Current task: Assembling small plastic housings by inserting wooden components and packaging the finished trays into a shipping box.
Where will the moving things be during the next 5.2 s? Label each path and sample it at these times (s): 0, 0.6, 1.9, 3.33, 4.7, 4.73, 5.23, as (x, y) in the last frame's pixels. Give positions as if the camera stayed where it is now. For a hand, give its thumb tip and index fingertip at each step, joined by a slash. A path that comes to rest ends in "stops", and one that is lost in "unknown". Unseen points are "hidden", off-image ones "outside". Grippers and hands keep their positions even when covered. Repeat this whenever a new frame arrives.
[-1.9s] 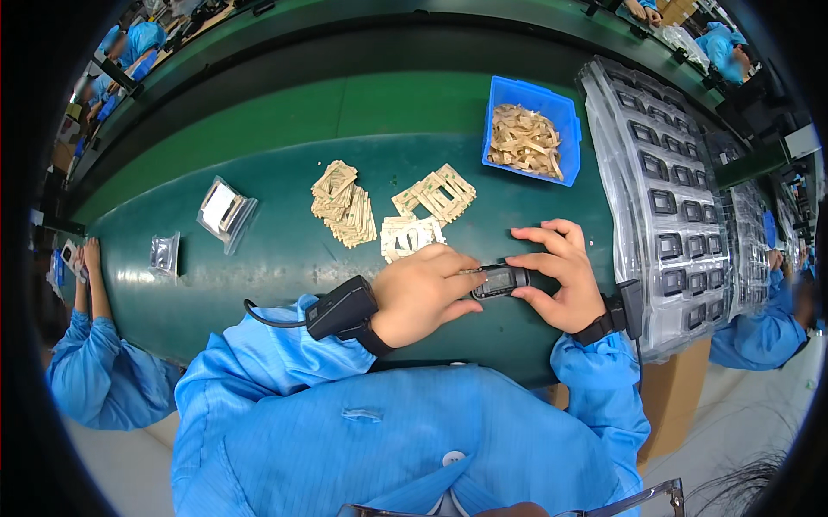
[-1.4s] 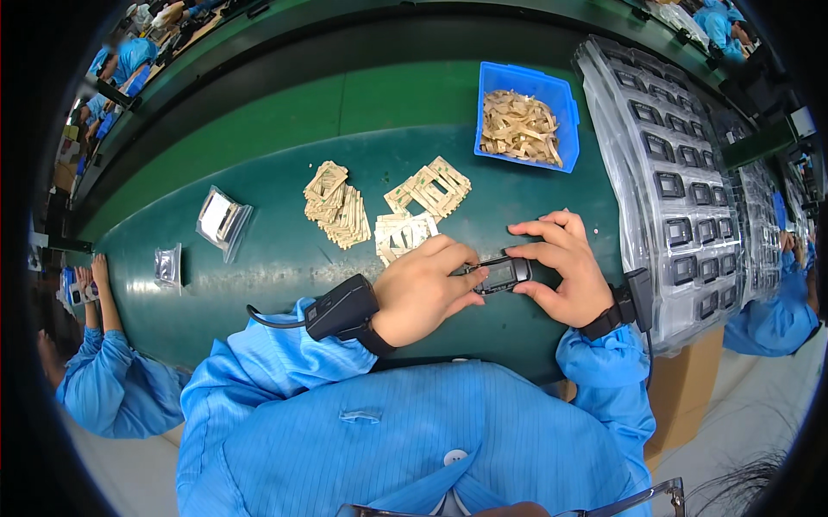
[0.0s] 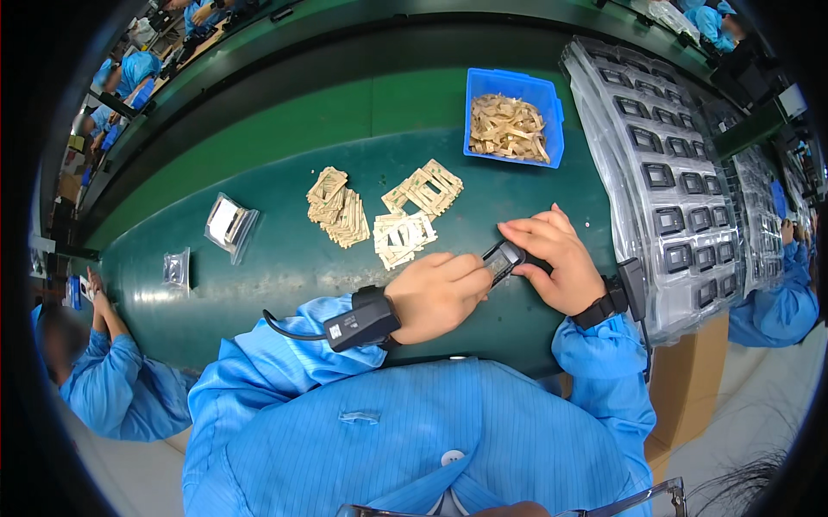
black plastic housing with window: (499, 262) (493, 267) (548, 158) (543, 167) (555, 173) (554, 168) (538, 167)
left hand: (475, 303)/(487, 291) (483, 260)/(497, 230) (538, 152)/(546, 131) (546, 167)/(553, 145) (546, 172)/(519, 172) (543, 169)/(519, 171) (536, 154)/(533, 143)
right hand: (518, 272)/(505, 234) (511, 264)/(514, 237) (571, 165)/(568, 159) (576, 168)/(564, 164) (562, 174)/(559, 157) (561, 171)/(563, 151) (568, 171)/(560, 163)

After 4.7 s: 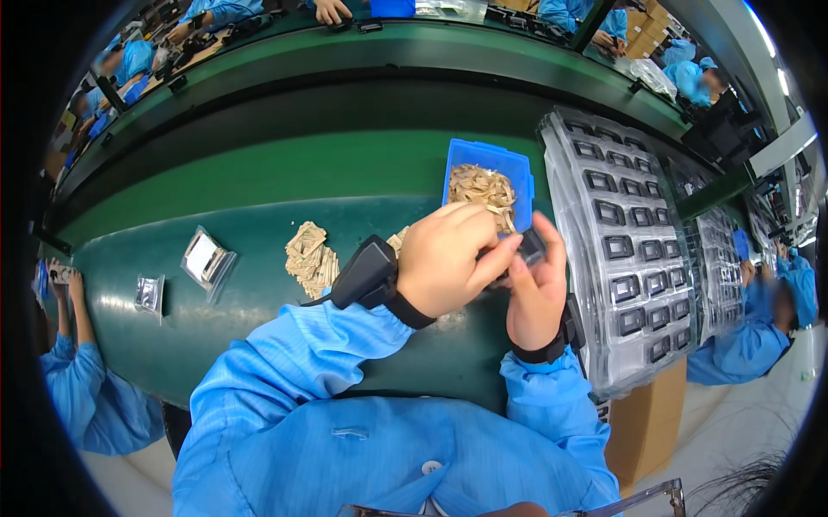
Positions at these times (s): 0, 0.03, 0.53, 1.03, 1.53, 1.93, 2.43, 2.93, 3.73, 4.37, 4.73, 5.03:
black plastic housing with window: (520, 251) (520, 245) (505, 243) (508, 234) (507, 221) (504, 225) (507, 226) (520, 229) (511, 255) (512, 264) (515, 255) (501, 265)
left hand: (512, 249)/(487, 249) (510, 247)/(487, 247) (505, 232)/(502, 219) (494, 226)/(491, 213) (500, 252)/(500, 242) (476, 213)/(474, 205) (498, 254)/(497, 244) (448, 193)/(446, 186) (504, 244)/(511, 226) (498, 258)/(509, 246) (496, 243)/(499, 235) (498, 253)/(477, 251)
right hand: (527, 252)/(525, 234) (526, 248)/(529, 227) (532, 246)/(526, 238) (514, 259)/(521, 225) (508, 263)/(510, 231) (510, 261)/(518, 222) (502, 266)/(510, 232) (525, 251)/(534, 221) (528, 246)/(525, 241) (532, 255)/(529, 252) (561, 238)/(528, 238) (544, 243)/(511, 245)

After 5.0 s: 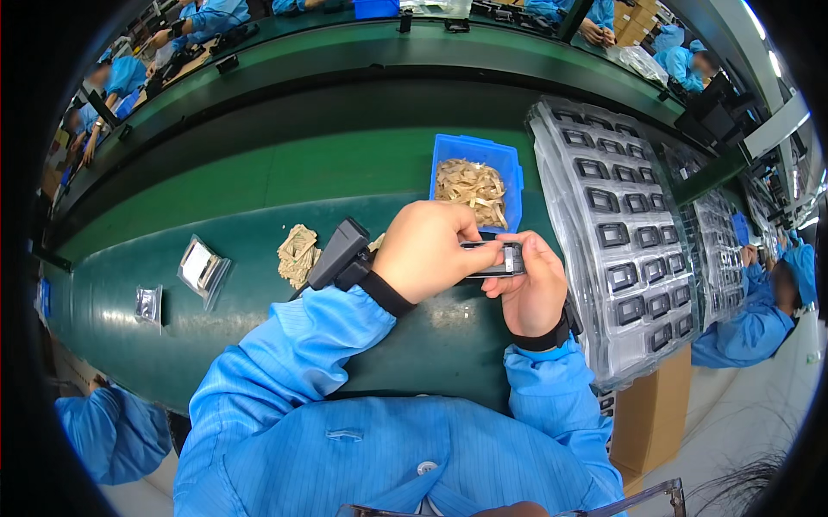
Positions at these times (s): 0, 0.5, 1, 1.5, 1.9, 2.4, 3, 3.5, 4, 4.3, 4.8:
black plastic housing with window: (494, 258) (624, 338) (641, 354) (641, 354) (660, 343) (659, 343) (646, 337) (643, 330) (651, 346) (660, 348) (697, 371)
clear tray of finished housings: (620, 230) (620, 230) (620, 230) (620, 230) (636, 220) (639, 217) (622, 219) (616, 212) (621, 216) (626, 222) (659, 217)
left hand: (491, 246)/(469, 245) (527, 347)/(512, 338) (532, 348)/(522, 338) outside outside (537, 86)/(539, 86) (555, 105)/(539, 101) (544, 104)/(535, 109) (540, 76)/(544, 92) (549, 75)/(560, 91) (554, 57)/(563, 64)
right hand: (537, 235)/(504, 237) (634, 331)/(635, 323) (664, 340)/(668, 342) (662, 337)/(645, 355) (678, 350)/(658, 345) (675, 337)/(660, 335) (667, 341)/(656, 336) (668, 341)/(662, 336) (664, 353)/(673, 355) (675, 357)/(677, 346) (699, 381)/(712, 363)

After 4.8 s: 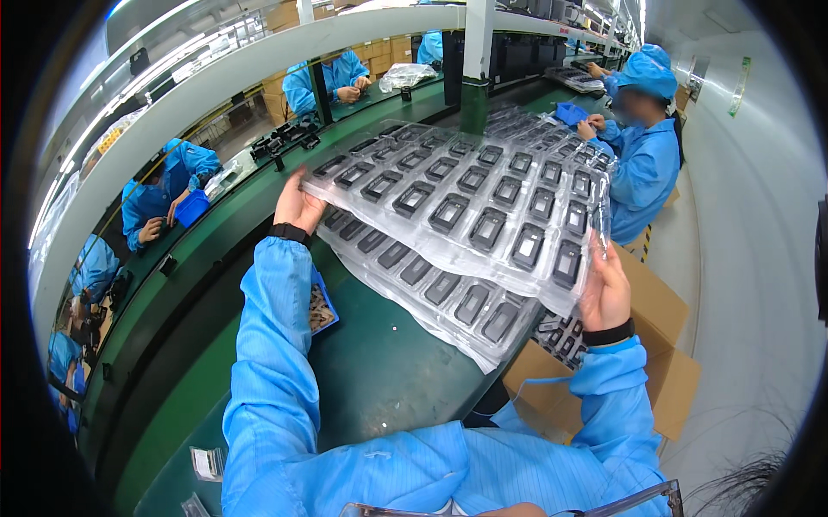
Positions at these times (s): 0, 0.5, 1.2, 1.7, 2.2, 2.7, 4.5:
black plastic housing with window: (567, 262) (693, 373) (686, 443) (664, 458) (658, 465) (658, 482) (662, 397)
clear tray of finished housings: (466, 191) (604, 253) (664, 368) (633, 382) (638, 377) (640, 383) (639, 331)
left hand: (302, 168)/(314, 164) (435, 182)/(453, 184) (575, 332)/(582, 320) (553, 358)/(548, 351) (551, 335)/(555, 326) (534, 349)/(535, 347) (555, 324)/(549, 314)
right hand: (597, 259)/(598, 234) (703, 347)/(704, 323) (691, 444)/(699, 426) (677, 454)/(685, 436) (673, 457)/(680, 445) (673, 467)/(679, 458) (665, 406)/(679, 386)

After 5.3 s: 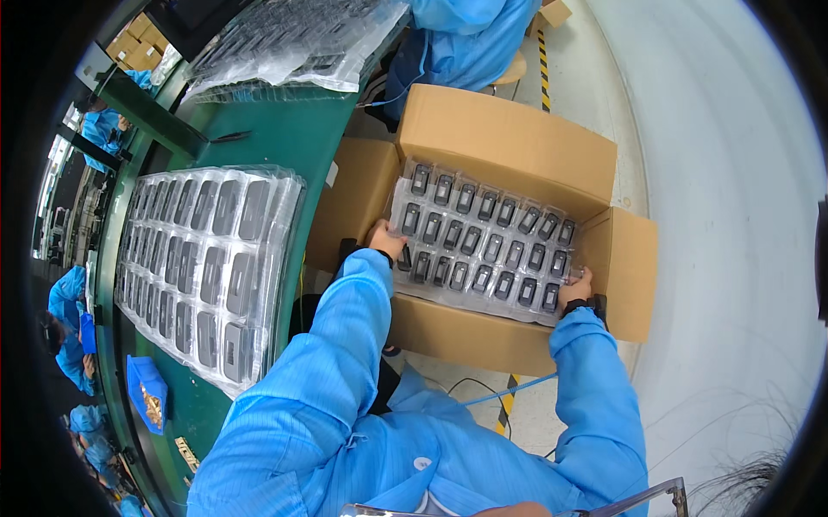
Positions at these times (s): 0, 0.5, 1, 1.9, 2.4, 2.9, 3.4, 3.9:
black plastic housing with window: (551, 297) (524, 294) (525, 296) (513, 300) (530, 302) hidden hidden hidden
clear tray of finished housings: (484, 240) (476, 236) (475, 237) (460, 249) stops
left hand: (405, 240)/(392, 229) (400, 246)/(381, 224) (388, 245)/(381, 221) (380, 282)/(373, 282) (399, 296)/(394, 296) (490, 332)/(487, 325) unknown
right hand: (564, 285)/(582, 267) (557, 292)/(581, 277) (564, 278)/(571, 279) (557, 275)/(559, 276) (554, 297)/(568, 285) (457, 314)/(458, 296) (444, 303)/(445, 275) (182, 390)/(179, 370)

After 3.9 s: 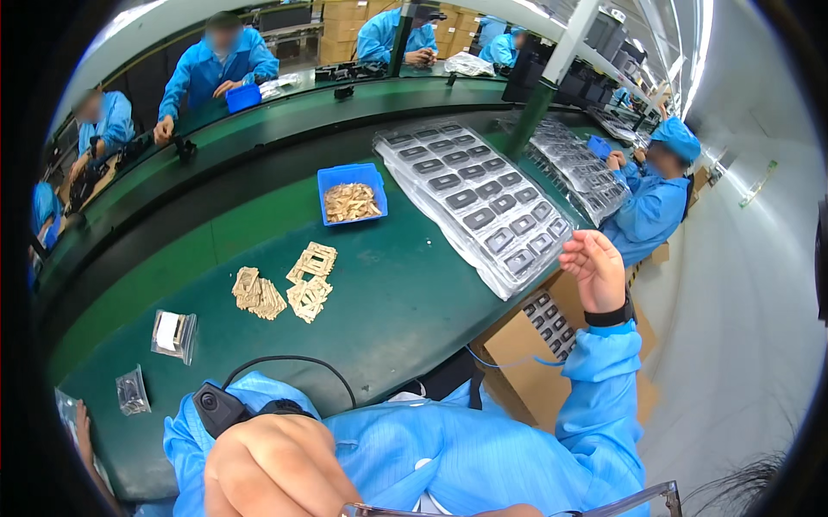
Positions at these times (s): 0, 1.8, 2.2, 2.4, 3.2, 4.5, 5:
stack of black plastic housings: (502, 165) (481, 150) (484, 152) (485, 147) (518, 177) (379, 300) (380, 246)
left hand: outside (320, 336)/(322, 326) (318, 331)/(320, 322) (317, 332)/(318, 323) (316, 330)/(319, 321) (381, 303)/(386, 292) (389, 322)/(381, 285)
right hand: (585, 240)/(573, 234) (490, 154)/(483, 145) (496, 163)/(488, 155) (499, 159)/(493, 150) (531, 192)/(524, 181) (396, 306)/(382, 296) (394, 244)/(399, 237)

